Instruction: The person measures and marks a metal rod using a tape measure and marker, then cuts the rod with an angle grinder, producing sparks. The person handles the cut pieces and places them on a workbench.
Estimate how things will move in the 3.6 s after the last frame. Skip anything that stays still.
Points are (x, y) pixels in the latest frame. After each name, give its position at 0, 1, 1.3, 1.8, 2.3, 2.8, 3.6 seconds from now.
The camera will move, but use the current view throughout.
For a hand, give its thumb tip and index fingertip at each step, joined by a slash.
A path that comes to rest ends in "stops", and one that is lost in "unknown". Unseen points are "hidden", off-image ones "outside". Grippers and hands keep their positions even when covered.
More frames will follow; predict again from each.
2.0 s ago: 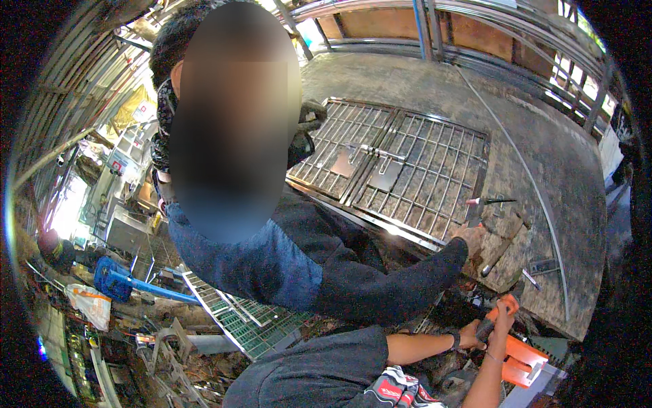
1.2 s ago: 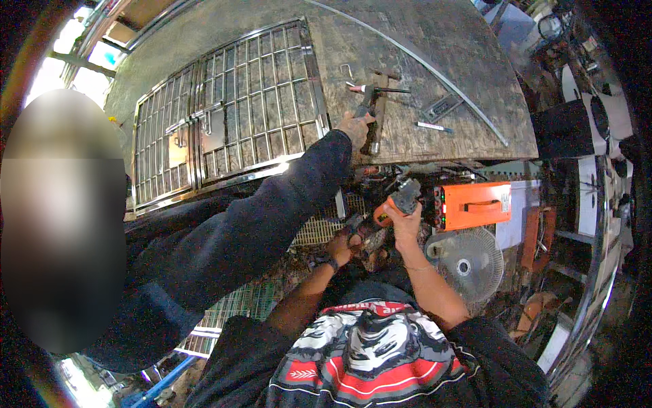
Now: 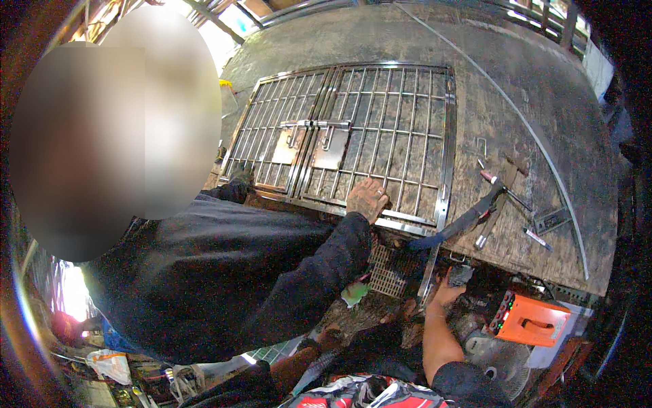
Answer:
left hand: (356, 310)/(351, 307) (377, 82)/(361, 73) (366, 83)/(349, 77) (361, 75)/(351, 68) (409, 69)/(399, 50) (554, 288)/(565, 273) (550, 287)/(562, 275)
right hand: (447, 273)/(460, 280) (490, 340)/(489, 346) (499, 332)/(496, 339) (490, 382)/(485, 387) (451, 386)/(451, 386) (541, 355)/(545, 351) (537, 285)/(537, 283)

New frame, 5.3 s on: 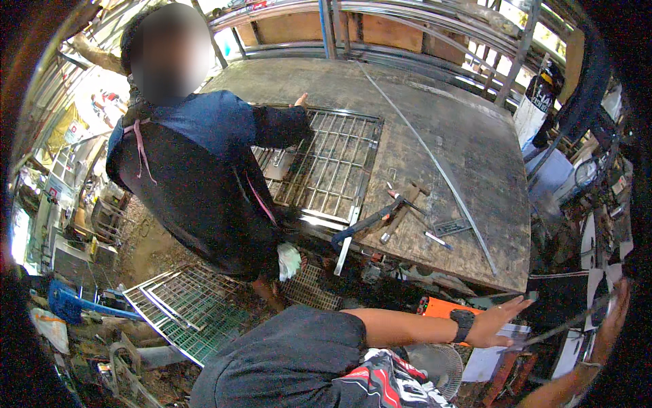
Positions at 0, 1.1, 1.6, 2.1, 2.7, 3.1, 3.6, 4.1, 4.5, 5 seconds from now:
shorter thin metal bar: (565, 325) (453, 156) (447, 164) (452, 171) (445, 168) (447, 173) (445, 168) (437, 155) (444, 168) (439, 167)
left hand: (509, 338)/(526, 301) (470, 184)/(467, 202) (430, 140)/(437, 136) (418, 83)/(412, 69) (338, 141)/(323, 129) (327, 136)/(309, 126) (321, 129)/(305, 119) (382, 196)/(378, 179) (347, 172)/(336, 160) (354, 222)/(351, 204)
right hand: (620, 293)/(626, 280) (467, 272)/(478, 261) (468, 257)/(475, 251) (467, 256)/(473, 256) (466, 252)/(473, 251) (478, 252)/(482, 251) (472, 248)/(477, 247) (447, 193)/(454, 191) stops

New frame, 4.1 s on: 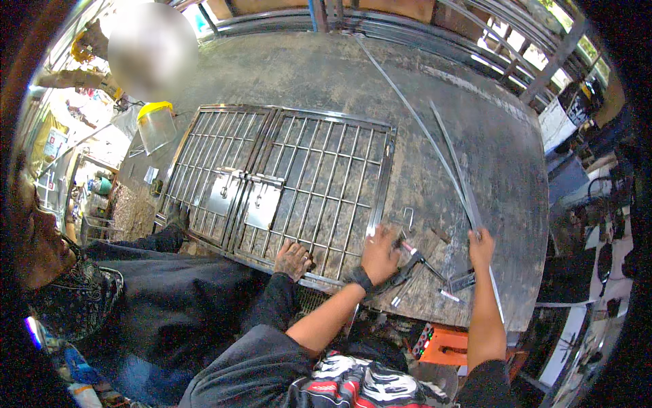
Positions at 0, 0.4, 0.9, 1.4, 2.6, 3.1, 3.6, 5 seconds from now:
long thin metal bar: (440, 155) (440, 155) (440, 155) (440, 155) (440, 155) (468, 196) (487, 302) outside
shorter thin metal bar: (468, 194) (473, 209) (466, 199) (460, 183) (473, 209) (496, 222) (496, 222) hidden
left hand: (398, 250)/(394, 226) (352, 202)/(337, 183) (366, 303)/(362, 283) (319, 375)/(309, 365) (313, 388)/(308, 382) (328, 364)/(322, 354) (383, 368)/(387, 356) outside
right hand: (470, 233)/(478, 229) (468, 228)/(476, 224) (466, 223)/(473, 219) (473, 224)/(483, 220) (476, 232)/(478, 230) (503, 293)/(505, 294) (473, 393)/(475, 391) unknown

